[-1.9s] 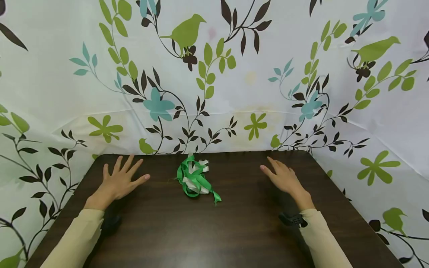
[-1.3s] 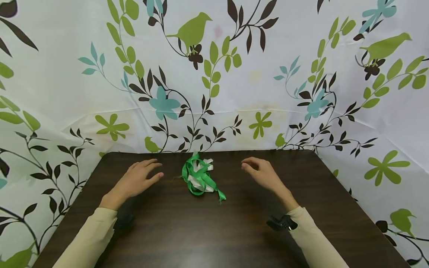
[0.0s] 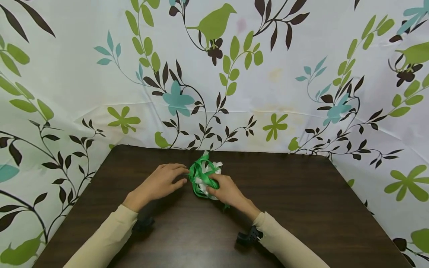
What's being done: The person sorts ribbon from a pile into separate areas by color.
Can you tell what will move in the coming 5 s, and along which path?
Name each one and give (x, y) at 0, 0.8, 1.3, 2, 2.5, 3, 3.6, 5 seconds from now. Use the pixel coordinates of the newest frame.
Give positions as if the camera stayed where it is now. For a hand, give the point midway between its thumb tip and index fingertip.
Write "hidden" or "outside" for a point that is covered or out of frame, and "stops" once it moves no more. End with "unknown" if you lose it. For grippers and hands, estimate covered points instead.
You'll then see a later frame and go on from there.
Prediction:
green satin ribbon: (204, 177) (226, 204) (233, 207) (229, 210) (230, 200) (233, 186) (237, 170) (235, 157)
white satin ribbon: (209, 173) (226, 213) (232, 220) (247, 231) stops
left hand: (185, 179) (216, 208) (223, 210) (224, 214) (212, 207) (190, 193) (169, 168) (136, 149)
right hand: (204, 186) (231, 211) (237, 214) (229, 211) (245, 205) (274, 191) (306, 180) (347, 169)

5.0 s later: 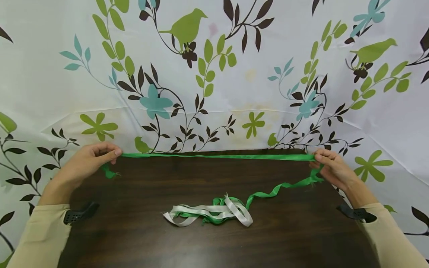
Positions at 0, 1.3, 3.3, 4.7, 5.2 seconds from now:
green satin ribbon: (216, 156) (212, 159) (210, 193) stops
left hand: (114, 155) (97, 151) (84, 159) (151, 168) (191, 178)
right hand: (317, 159) (325, 164) (311, 162) (263, 203) (263, 187)

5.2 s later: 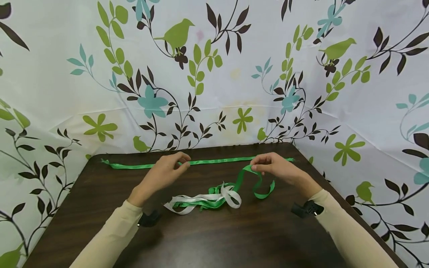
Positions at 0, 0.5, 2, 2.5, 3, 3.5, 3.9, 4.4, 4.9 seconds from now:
green satin ribbon: (240, 177) (229, 172) (215, 145) (203, 148) (197, 154) (196, 158) (197, 160) (197, 163) (195, 165)
left hand: (186, 164) (235, 165) (153, 147) (125, 149) (110, 154) (103, 160) (107, 164) (115, 168) (116, 170)
right hand: (251, 170) (248, 154) (272, 146) (271, 152) (272, 157) (274, 157) (274, 157) (267, 159) (266, 161)

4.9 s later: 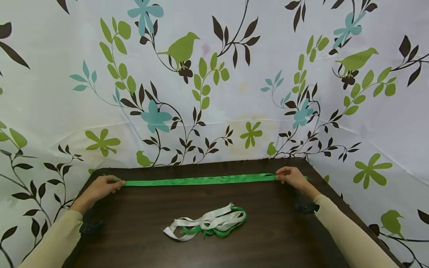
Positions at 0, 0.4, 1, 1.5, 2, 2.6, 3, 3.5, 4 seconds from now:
green satin ribbon: (222, 233) (222, 233) (222, 233) (222, 233) (222, 233) (222, 233) (221, 232) (226, 192) (217, 183)
left hand: (118, 185) (116, 184) (109, 177) (146, 186) (152, 193) (152, 196) (155, 198) (167, 199) (212, 189)
right hand: (277, 177) (279, 175) (293, 173) (272, 187) (241, 205) (233, 208) (233, 211) (233, 192) (220, 183)

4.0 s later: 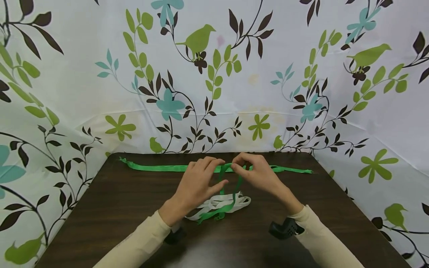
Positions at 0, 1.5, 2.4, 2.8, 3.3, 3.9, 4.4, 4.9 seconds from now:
green satin ribbon: (228, 167) (216, 156) (214, 164) (214, 165) (209, 170) stops
left hand: (222, 173) (174, 150) (149, 164) (145, 166) (140, 172) (141, 171) (140, 172) (130, 164)
right hand: (230, 168) (258, 166) (278, 168) (279, 166) (273, 172) (270, 172) (271, 171) (278, 167)

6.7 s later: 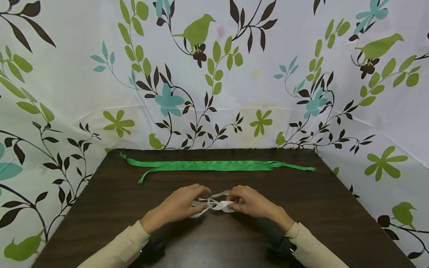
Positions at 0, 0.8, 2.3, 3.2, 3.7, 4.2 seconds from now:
white satin ribbon: (221, 205) (224, 198) (222, 167) (219, 172) (218, 185) (218, 190)
white satin ribbon: (206, 207) (225, 212) (216, 208) stops
left hand: (206, 203) (216, 213) (169, 163) (150, 173) (149, 187) (148, 195)
right hand: (225, 209) (226, 199) (277, 169) (286, 172) (286, 181) (285, 187)

